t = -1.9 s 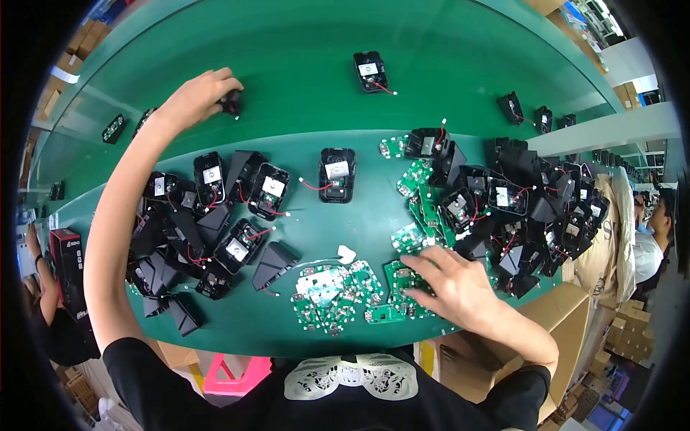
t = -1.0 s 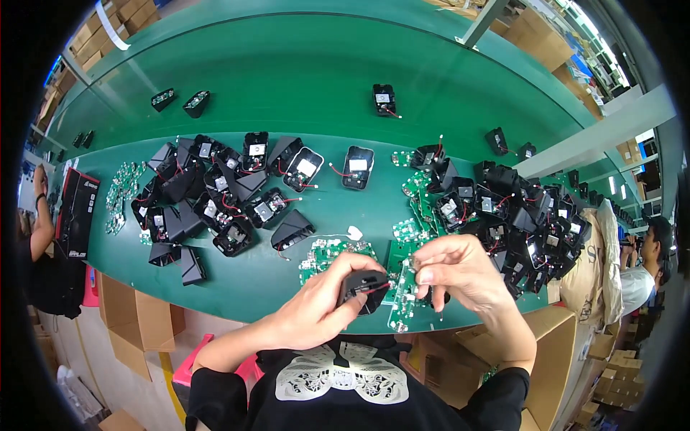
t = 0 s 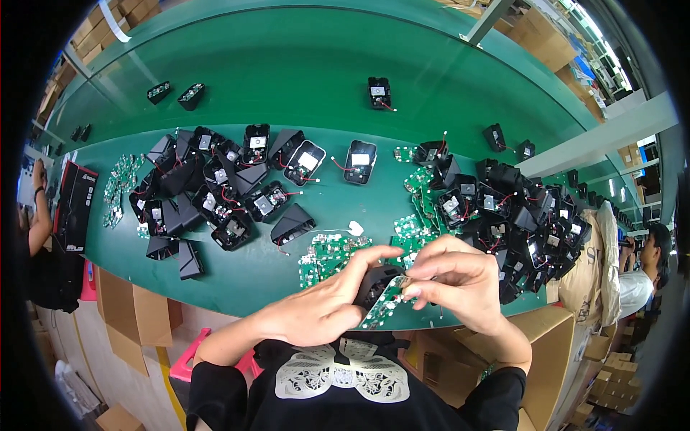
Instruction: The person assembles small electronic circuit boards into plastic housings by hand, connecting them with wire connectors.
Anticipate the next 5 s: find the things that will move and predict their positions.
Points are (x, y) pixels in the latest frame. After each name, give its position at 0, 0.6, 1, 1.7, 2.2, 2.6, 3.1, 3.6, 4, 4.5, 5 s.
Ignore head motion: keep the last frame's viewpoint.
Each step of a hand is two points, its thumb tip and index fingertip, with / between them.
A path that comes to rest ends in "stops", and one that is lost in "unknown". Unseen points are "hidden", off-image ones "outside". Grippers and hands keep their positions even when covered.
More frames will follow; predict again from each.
black plastic housing with red wire: (379, 287) (381, 288) (386, 289) (385, 278) (384, 270) (385, 272) (383, 271) (386, 263) (387, 272) (399, 276) (402, 275)
green circuit board: (385, 303) (382, 298) (391, 292) (385, 278) (389, 276) (388, 276) (387, 275) (388, 272) (388, 270) (400, 274) (403, 273)
left hand: (357, 313)/(390, 248) (372, 294)/(395, 253) (378, 306)/(396, 243) (376, 277)/(385, 232) (382, 279)/(389, 232) (379, 283)/(391, 236) (380, 282)/(383, 234) (377, 280)/(392, 227) (380, 284)/(387, 224) (395, 299)/(396, 231) (399, 299)/(397, 231)
right hand: (410, 289)/(406, 269) (406, 287)/(408, 268) (412, 280)/(414, 263) (407, 286)/(413, 260) (404, 280)/(405, 273) (412, 307)/(409, 307) (383, 288)/(395, 250) (418, 277)/(409, 260) (413, 291)/(402, 287) (405, 292)/(411, 281) (408, 289)/(418, 276)

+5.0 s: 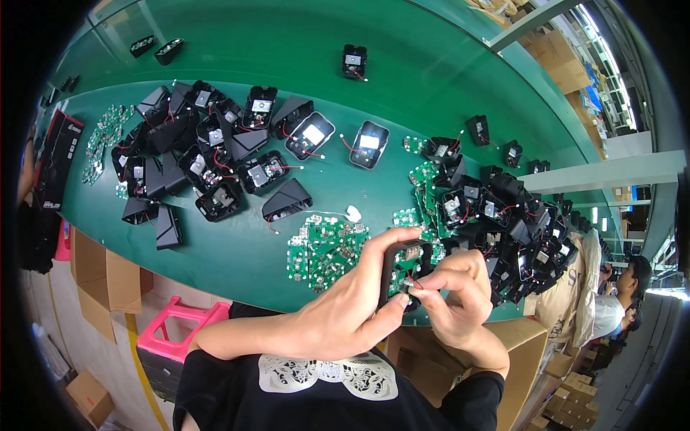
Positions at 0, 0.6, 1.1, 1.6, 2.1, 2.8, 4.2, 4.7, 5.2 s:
black plastic housing with red wire: (405, 274) (408, 279) (398, 288) (393, 306) (402, 261) (387, 264) (218, 50) (193, 50) (193, 50)
green circuit board: (406, 272) (403, 280) (400, 287) (393, 305) (407, 260) hidden (220, 49) (193, 48) (193, 48)
black plastic housing with red wire: (354, 61) (354, 61) (354, 61) (354, 61) (354, 61) (354, 61) (354, 61) (354, 61) (321, 19)
left hand: (399, 298)/(405, 226) (391, 297)/(415, 241) (377, 303)/(418, 252) (379, 318)/(409, 278) (391, 285)/(406, 219) (378, 277)/(392, 226) (222, 44)/(224, 40) (296, 51)/(334, 46) (283, 46)/(289, 24)
right hand: (406, 287)/(421, 276) (403, 293)/(418, 281) (411, 314)/(403, 308) (422, 319)/(413, 315) (404, 275)/(415, 261) (397, 276)/(403, 259) (436, 240)/(432, 226) (419, 227)/(415, 212) (394, 261)/(396, 224)

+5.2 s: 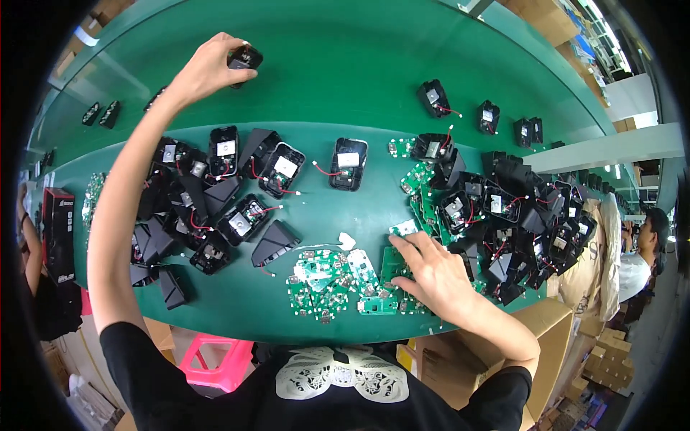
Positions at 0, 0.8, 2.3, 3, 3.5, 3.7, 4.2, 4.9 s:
black plastic housing with red wire: (244, 61) (395, 328) (403, 332) (404, 323) (395, 321) (400, 314) (387, 304) (392, 329)
green circuit board: (395, 267) (423, 326) (403, 336) (407, 325) (396, 320) (401, 320) (398, 323) (395, 327)
left hand: (244, 73)/(244, 47) (389, 331)/(399, 282) (404, 339)/(407, 277) (405, 332)/(413, 273) (395, 319)/(400, 262) (396, 318)/(403, 262) (364, 307)/(398, 252) (392, 345)/(406, 277)
right hand: (402, 276)/(399, 240) (446, 347)/(442, 341) (426, 359)/(413, 353) (422, 352)/(411, 347) (427, 332)/(428, 320) (401, 330)/(407, 271) (410, 330)/(408, 314) (420, 333)/(417, 327)

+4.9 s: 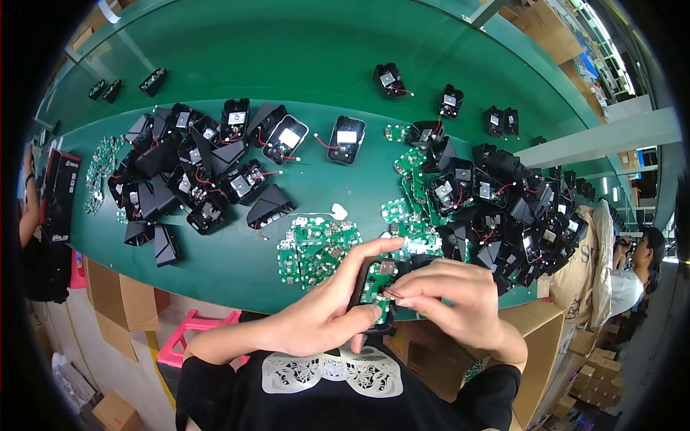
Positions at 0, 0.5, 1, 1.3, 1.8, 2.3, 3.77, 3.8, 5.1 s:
black plastic housing with red wire: (374, 293) (384, 291) (385, 291) (385, 287) (390, 291) (401, 286) (388, 309) (387, 310) (383, 284)
green circuit board: (377, 289) (388, 287) (390, 287) (390, 289) (395, 291) hidden (391, 306) (391, 306) hidden
left hand: (374, 312)/(390, 243) (388, 308)/(394, 233) (388, 309)/(397, 235) (385, 314)/(395, 241) (388, 315)/(403, 243) (396, 307)/(422, 243) (376, 327)/(411, 253) (375, 325)/(410, 251) (389, 292)/(389, 235)
right hand: (403, 301)/(400, 292) (399, 300)/(406, 291) (406, 303)/(403, 292) (402, 302)/(403, 295) (405, 305)/(405, 300) (409, 305)/(412, 291) (415, 328)/(403, 322) (413, 327)/(402, 321) (406, 299)/(399, 287)

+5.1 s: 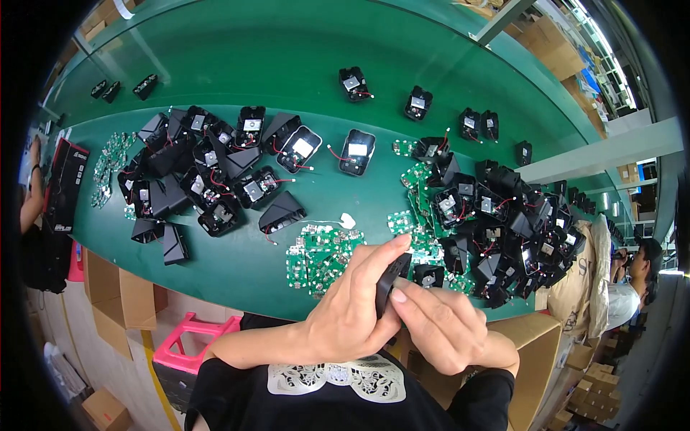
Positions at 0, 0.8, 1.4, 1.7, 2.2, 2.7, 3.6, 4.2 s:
black plastic housing with red wire: (391, 282) (217, 84) (196, 74) stops
green circuit board: hidden (217, 84) (197, 71) stops
black plastic housing with red wire: (354, 84) (354, 84) (350, 83) (360, 59) (350, 274) (368, 275) (373, 272) (373, 271)
green circuit board: hidden hidden hidden hidden (391, 279) (399, 284) stops
left hand: (394, 294)/(399, 237) (220, 74)/(219, 68) (331, 87)/(360, 75) (352, 80)/(347, 51) (355, 265)/(364, 245) (364, 278)/(390, 242) (358, 280)/(394, 237) (359, 280)/(391, 236)
right hand: (411, 300)/(405, 287) (448, 250)/(443, 242) (414, 265)/(412, 249) (368, 276)/(367, 239) (399, 288)/(398, 265) (401, 307)/(415, 278) stops

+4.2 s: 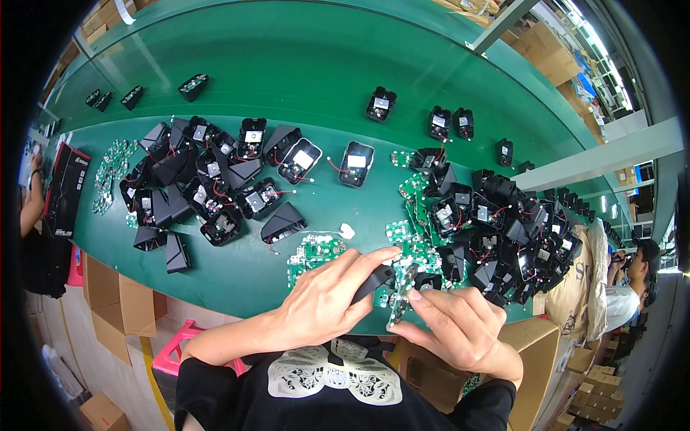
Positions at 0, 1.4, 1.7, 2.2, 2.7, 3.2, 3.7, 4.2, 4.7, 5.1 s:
black plastic housing with red wire: (373, 282) (376, 280) (377, 280) (386, 288) (391, 285) (386, 285) (376, 276) (382, 290) (373, 261) (370, 282)
green circuit board: (401, 296) (413, 299) (409, 301) (392, 296) (395, 288) (387, 283) (375, 278) (373, 280) stops
left hand: (359, 290)/(390, 248) (367, 297)/(393, 237) (367, 298)/(395, 241) (385, 309)/(399, 243) (394, 301)/(400, 242) (377, 295)/(398, 244) (373, 279)/(376, 222) (365, 301)/(400, 257) (354, 278)/(388, 225) (365, 304)/(370, 236)
right hand: (404, 317)/(417, 289) (412, 326)/(428, 295) (411, 326)/(425, 295) (396, 322)/(408, 295) (397, 320)/(409, 298) (403, 307)/(403, 286) (376, 300)/(375, 248) (376, 313)/(375, 319) (390, 296)/(375, 297) (401, 306)/(396, 299)

